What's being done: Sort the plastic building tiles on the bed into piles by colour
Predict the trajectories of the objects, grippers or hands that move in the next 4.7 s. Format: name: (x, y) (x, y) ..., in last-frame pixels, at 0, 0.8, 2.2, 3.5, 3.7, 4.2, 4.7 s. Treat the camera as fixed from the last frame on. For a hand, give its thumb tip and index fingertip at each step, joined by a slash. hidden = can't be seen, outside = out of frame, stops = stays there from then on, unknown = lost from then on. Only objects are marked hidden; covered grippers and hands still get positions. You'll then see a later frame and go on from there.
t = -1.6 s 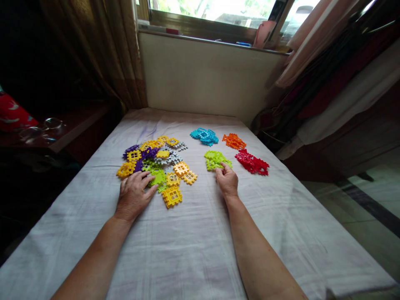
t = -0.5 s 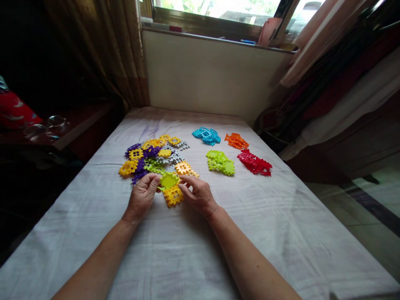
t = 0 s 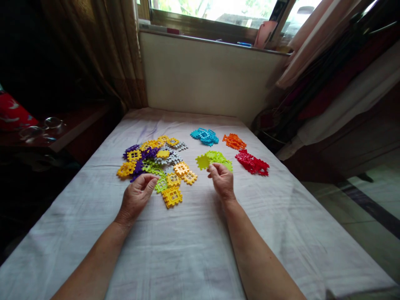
solid lime green tile: (203, 162) (223, 165) hidden hidden hidden hidden hidden
lime green lattice tile: hidden (144, 190) (167, 181) (201, 166) (199, 166) (216, 160) (224, 166)
left hand: (157, 180)/(156, 179) (145, 194)/(145, 182) (158, 180)/(156, 181) (158, 180)/(156, 177) (156, 179)/(155, 177) (156, 178)/(155, 177) (150, 177)/(149, 175)
right hand: (210, 164)/(208, 167) (227, 166)/(228, 163) (179, 188)/(178, 188) (203, 174)/(202, 166) (201, 172)/(200, 171) (215, 160)/(212, 161) (231, 159)/(229, 161)

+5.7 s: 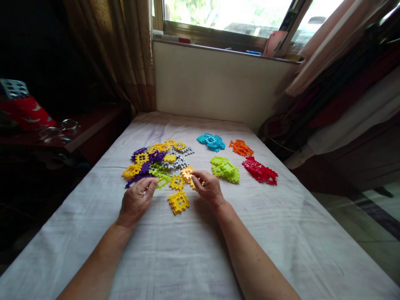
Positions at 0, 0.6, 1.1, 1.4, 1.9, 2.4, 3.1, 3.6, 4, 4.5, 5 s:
lime green lattice tile: (162, 180) (210, 159) (229, 167) (229, 168) (228, 166) hidden hidden hidden hidden hidden hidden
lime green lattice tile: hidden hidden (164, 174) (164, 174) (164, 174) (163, 174) (177, 174) (183, 179) (202, 167) (213, 164) hidden
lime green lattice tile: hidden hidden hidden hidden hidden (145, 169) (147, 175) (150, 175) (153, 177) (156, 177) (170, 180)
left hand: (157, 182)/(158, 183) (162, 183)/(162, 179) (149, 179)/(150, 176) (149, 180)/(150, 175) (149, 182)/(148, 173) (144, 180)/(142, 176) (144, 181)/(145, 181) (147, 180)/(147, 179) (147, 177)/(146, 178) (151, 179)/(149, 179) (164, 182)/(162, 184)
right hand: (193, 177)/(189, 176) (217, 164)/(215, 168) (236, 166)/(234, 174) (236, 167)/(235, 175) (230, 167)/(229, 175) (169, 180)/(171, 176) (184, 179)/(184, 179) (188, 183)/(188, 191) (208, 170)/(209, 173) (213, 171)/(214, 169) (187, 185)/(184, 186)

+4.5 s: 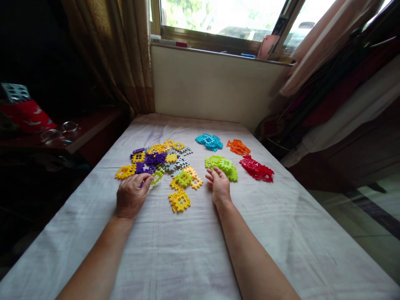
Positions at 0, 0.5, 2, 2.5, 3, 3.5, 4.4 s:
lime green lattice tile: (183, 178) (183, 178) (186, 175) (214, 167) hidden hidden hidden
lime green lattice tile: (156, 176) (170, 179) (210, 164) hidden hidden hidden hidden
solid yellow tile: (171, 157) (171, 157) (171, 157) (171, 157) (171, 157) (174, 157) (146, 172)
left hand: (152, 178)/(150, 179) (164, 180)/(163, 183) (166, 183)/(166, 182) (164, 183)/(164, 182) (159, 182)/(162, 177) (175, 169)/(174, 157) (142, 176)/(145, 172)
right hand: (211, 170)/(212, 168) (186, 183)/(184, 184) (189, 182)/(189, 173) (212, 172)/(213, 168) (201, 177)/(197, 175) stops

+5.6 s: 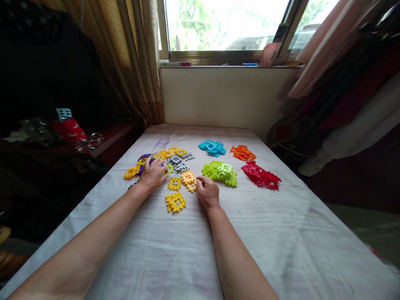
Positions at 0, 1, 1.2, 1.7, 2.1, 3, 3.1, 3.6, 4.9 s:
lime green tile: (169, 168) (222, 176) (224, 176) hidden hidden hidden hidden hidden hidden
yellow window tile: (176, 202) (176, 202) (178, 196) (171, 192) (167, 190) (162, 197) stops
yellow lattice tile: (131, 172) (131, 172) (131, 172) (131, 172) (131, 172) (133, 170) (135, 171) (134, 170) (139, 183)
left hand: (167, 175)/(167, 175) (183, 204)/(185, 189) (182, 200)/(184, 189) (171, 186)/(174, 182) (166, 182)/(169, 179) (136, 170)/(136, 167) (136, 170)/(137, 167) (137, 170)/(137, 166) (138, 174)/(143, 172)
right hand: (199, 180)/(195, 180) (224, 175)/(224, 172) (224, 175)/(224, 174) (220, 176)/(227, 169) (204, 177)/(209, 167) (178, 154)/(184, 149) (175, 149)/(183, 146) (156, 164)/(161, 161) (190, 181)/(187, 176)

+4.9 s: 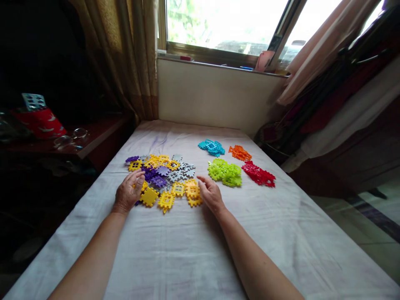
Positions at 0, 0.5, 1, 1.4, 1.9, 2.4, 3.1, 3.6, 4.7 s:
yellow window tile: (193, 188) (194, 190) (212, 191) (212, 190) (212, 188) hidden hidden hidden hidden
yellow window tile: (194, 199) (194, 199) (194, 199) (194, 198) (192, 203) (210, 191) hidden hidden (214, 191)
solid yellow tile: hidden hidden (191, 185) (191, 185) (191, 185) (191, 185) (191, 185) (192, 193) (186, 207)
left hand: (142, 177)/(145, 174) (132, 179)/(137, 177) (133, 177)/(137, 176) (135, 177)/(140, 177) (136, 178)/(140, 176) stops
right hand: (198, 182)/(194, 177) (195, 195)/(194, 184) (212, 197)/(210, 189) (193, 203)/(200, 195) (193, 209)/(194, 200) (212, 197)/(210, 187) (203, 196)/(201, 185) (196, 198)/(196, 200) (189, 217)/(189, 204)

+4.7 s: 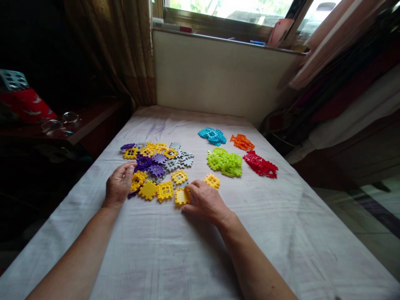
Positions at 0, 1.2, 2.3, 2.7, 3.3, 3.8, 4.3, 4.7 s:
solid yellow tile: (181, 197) (222, 181) hidden hidden (222, 185) stops
yellow window tile: (179, 177) (179, 177) (198, 172) (206, 177) (205, 177) (205, 177) hidden hidden
yellow window tile: (165, 191) (165, 191) (165, 191) (165, 191) (164, 192) (180, 182) (203, 182) (204, 180)
right hand: (184, 206)/(185, 193) (216, 181)/(219, 175) (202, 176)/(199, 175) (211, 178)/(207, 179) (170, 201)/(169, 196) (188, 187)/(186, 189) (207, 188)/(206, 190) (173, 201)/(174, 195)

